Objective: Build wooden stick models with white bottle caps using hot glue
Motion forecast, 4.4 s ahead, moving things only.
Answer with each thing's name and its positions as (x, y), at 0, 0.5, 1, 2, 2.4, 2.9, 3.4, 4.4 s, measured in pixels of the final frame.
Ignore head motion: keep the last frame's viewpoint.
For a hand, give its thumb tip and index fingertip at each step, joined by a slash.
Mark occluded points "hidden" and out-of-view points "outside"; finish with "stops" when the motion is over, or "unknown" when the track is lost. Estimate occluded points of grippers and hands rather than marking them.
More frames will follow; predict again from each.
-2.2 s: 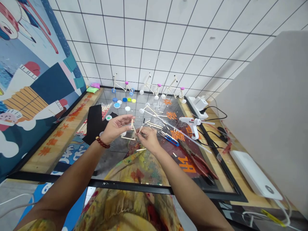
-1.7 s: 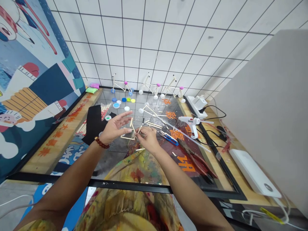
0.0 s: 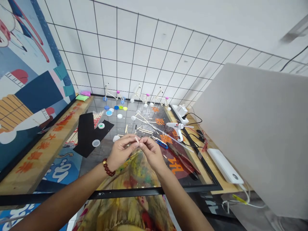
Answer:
white hot glue gun: (177, 128) (177, 128) (174, 126) (163, 139) (163, 140) (163, 141) (173, 128) (173, 126)
short wooden stick: (138, 141) (139, 149) stops
left hand: (139, 143)/(141, 141) (144, 149)/(145, 149) (145, 150)/(145, 150) (141, 148)/(142, 149) (141, 148)/(141, 149) (142, 148)/(141, 149) stops
right hand: (137, 143)/(137, 146) (166, 144)/(166, 140) (172, 128)/(174, 129) (163, 145)/(161, 140) (163, 145)/(161, 141) (162, 146)/(161, 141) (170, 131)/(169, 130) (173, 133)/(174, 133)

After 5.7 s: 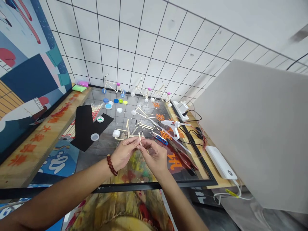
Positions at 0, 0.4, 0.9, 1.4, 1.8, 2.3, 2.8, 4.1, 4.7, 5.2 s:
short wooden stick: (140, 138) (139, 120) (133, 125) (132, 125) (132, 125) (132, 124) (132, 125) (131, 124) (132, 127) (130, 129)
left hand: (142, 140)/(145, 140) (132, 130)/(128, 115) (130, 133)/(128, 114) (130, 130)/(129, 123) (129, 127)/(129, 126) (129, 129)/(126, 124) (130, 128)/(128, 129) (129, 128)/(128, 129) (117, 125)/(119, 113) (130, 132)/(129, 129)
right hand: (140, 146)/(139, 144) (145, 122)/(142, 123) (139, 127)/(136, 126) (137, 127)/(135, 127) (137, 127)/(135, 127) (137, 127)/(135, 127) (138, 126)/(135, 126) (135, 126)/(136, 121) (137, 132)/(135, 127) (134, 133)/(133, 133)

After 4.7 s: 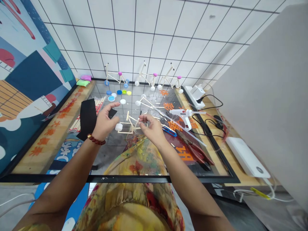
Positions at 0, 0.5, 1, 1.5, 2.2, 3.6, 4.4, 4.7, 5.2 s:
left hand: (118, 117)/(119, 104) (132, 124)/(131, 121) (131, 123)/(132, 123) (130, 122)/(132, 123) (131, 123)/(132, 125) (128, 121)/(123, 118) (132, 123)/(127, 119) (132, 124)/(127, 112) (133, 125)/(131, 104)
right hand: (139, 123)/(138, 119) (136, 125)/(136, 125) (133, 124)/(134, 125) (135, 123)/(137, 123) (137, 121)/(138, 122) (139, 117)/(141, 115) (143, 117)/(148, 112) stops

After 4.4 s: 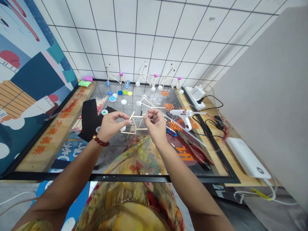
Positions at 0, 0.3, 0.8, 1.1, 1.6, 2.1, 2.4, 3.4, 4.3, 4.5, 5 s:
thin wooden stick: hidden hidden hidden hidden hidden hidden hidden (152, 114) (150, 111) (158, 107) (157, 121)
left hand: (133, 122)/(128, 119) (133, 123)/(128, 112) (134, 125)/(132, 104) (134, 124)/(133, 106) (134, 123)/(132, 107) (133, 124)/(132, 107) (134, 123)/(132, 107) (132, 129)/(128, 112) (120, 114)/(121, 104) (121, 114)/(124, 108) (116, 124)/(118, 121)
right hand: (144, 117)/(148, 112) (145, 117)/(149, 112) (143, 117)/(149, 111) (144, 117)/(149, 112) (145, 116)/(150, 111) (143, 117)/(148, 112) (143, 117)/(148, 113) (157, 112)/(154, 114) (153, 111)/(154, 112) (159, 108)/(160, 110) (161, 122)/(160, 123)

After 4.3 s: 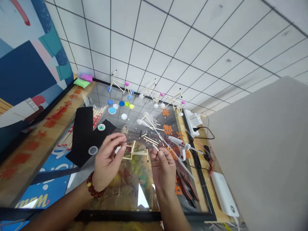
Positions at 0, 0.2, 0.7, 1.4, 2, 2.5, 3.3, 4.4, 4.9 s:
wooden stick frame with white cap: (133, 152) (133, 152) (133, 152) (133, 152) (132, 153) (136, 146) (134, 151) (136, 158) (135, 156)
thin wooden stick: (156, 148) (167, 150) (156, 149) (159, 164) hidden hidden hidden hidden hidden
left hand: (124, 148)/(127, 139) (126, 153)/(132, 151) (115, 151)/(117, 147) (113, 150)/(115, 147) (113, 151)/(116, 148) (119, 156)/(109, 133) (133, 155)/(133, 143) (133, 157)/(137, 147) (132, 155)/(135, 146)
right hand: (160, 152)/(160, 150) (170, 155)/(168, 154) (161, 153)/(159, 151) (165, 168)/(163, 167) (145, 161)/(145, 151) (142, 148)/(140, 149) (148, 162)/(156, 142) (146, 167)/(149, 151) (146, 168)/(151, 146)

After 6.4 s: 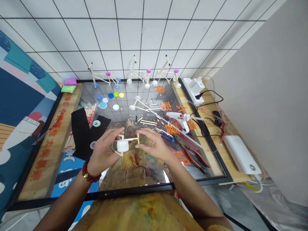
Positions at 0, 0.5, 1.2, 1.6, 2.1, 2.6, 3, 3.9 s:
wooden stick frame with white cap: (127, 142) (127, 142) (124, 139) (119, 139) (124, 143) (124, 144) (122, 139) (121, 135)
short wooden stick: hidden hidden hidden (122, 132) (126, 135) (128, 138) hidden hidden
left hand: (117, 145)/(126, 129) (118, 145)/(126, 130) (122, 141)/(120, 127) (120, 133)/(123, 128) (123, 131)/(131, 135) (118, 133)/(127, 138) (113, 155)/(101, 136) (123, 145)/(114, 130)
right hand: (136, 146)/(135, 133) (136, 147)/(135, 134) (139, 149)/(141, 123) (141, 148)/(141, 128) (136, 140)/(135, 133) (125, 141)/(124, 143) (122, 140)/(122, 146) (129, 134)/(127, 135)

